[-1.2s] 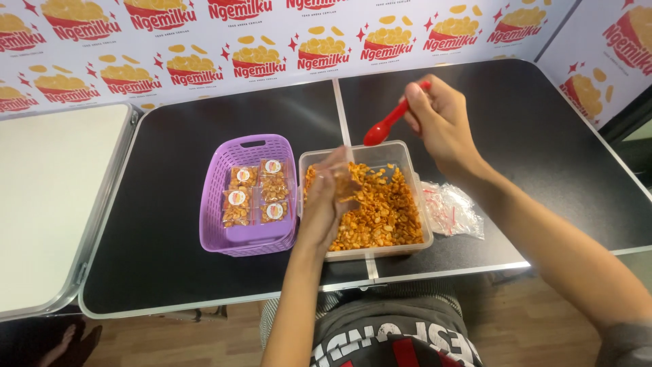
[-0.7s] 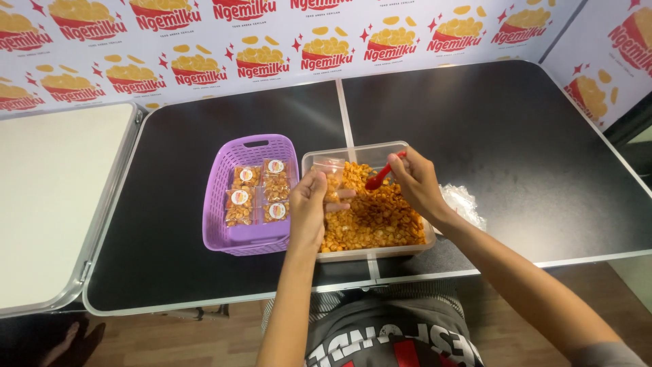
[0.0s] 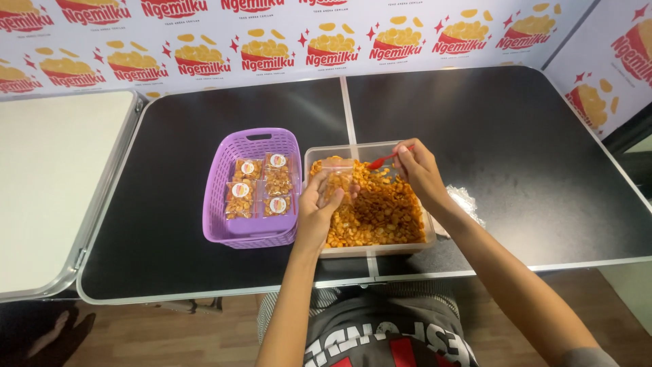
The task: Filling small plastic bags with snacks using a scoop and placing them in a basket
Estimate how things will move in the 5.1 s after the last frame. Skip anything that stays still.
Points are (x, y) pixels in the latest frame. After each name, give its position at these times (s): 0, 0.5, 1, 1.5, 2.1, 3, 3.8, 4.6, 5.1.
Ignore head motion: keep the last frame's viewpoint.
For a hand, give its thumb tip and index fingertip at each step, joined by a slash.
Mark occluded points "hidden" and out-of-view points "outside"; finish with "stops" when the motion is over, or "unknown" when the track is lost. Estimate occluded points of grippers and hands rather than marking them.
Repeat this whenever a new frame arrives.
small clear zip bag of snacks: (337, 178) (339, 181) (340, 182) (339, 186) (342, 181) (341, 180) (340, 190) (341, 191) (345, 193)
left hand: (342, 190)/(332, 168) (351, 193)/(334, 179) (349, 187)/(346, 174) (346, 184)/(346, 173) (345, 183)/(346, 172) (341, 171)/(341, 164) (336, 183)/(337, 181) stops
right hand: (402, 148)/(393, 150) (400, 149)/(392, 153) (398, 151)/(390, 155) (390, 169)/(384, 159) (397, 145)/(391, 139) (350, 170)/(350, 168) (339, 184)/(341, 183) (340, 186)/(343, 185) (349, 188)/(352, 188)

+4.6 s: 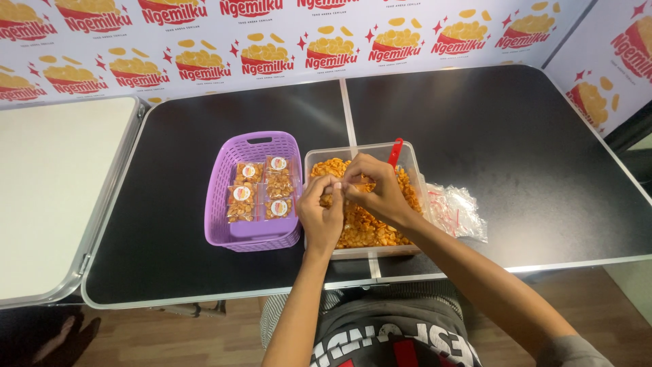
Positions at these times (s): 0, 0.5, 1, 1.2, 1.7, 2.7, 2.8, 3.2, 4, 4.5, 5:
small clear zip bag of snacks: (341, 193) (345, 195) (348, 197) (348, 196) (351, 177) (352, 185) (353, 177) (346, 179) (352, 181) (367, 179) (266, 168)
left hand: (338, 185)/(341, 184) (338, 187)/(341, 186) (337, 187)/(340, 186) (337, 183)/(339, 182) (361, 189)/(350, 178) (353, 192)/(347, 172) (360, 191)/(345, 165) (346, 185)/(337, 173) (356, 188)/(343, 180) (371, 197)/(362, 176) (262, 183)/(258, 171)
right hand: (341, 187)/(343, 187) (350, 190)/(352, 190) (360, 190)/(362, 189) (361, 189)/(360, 187) (354, 185)/(353, 174) (358, 199)/(357, 184) (360, 192)/(359, 179) (362, 182)/(358, 169) (356, 188)/(359, 180) (363, 191)/(371, 185) (462, 234)/(464, 225)

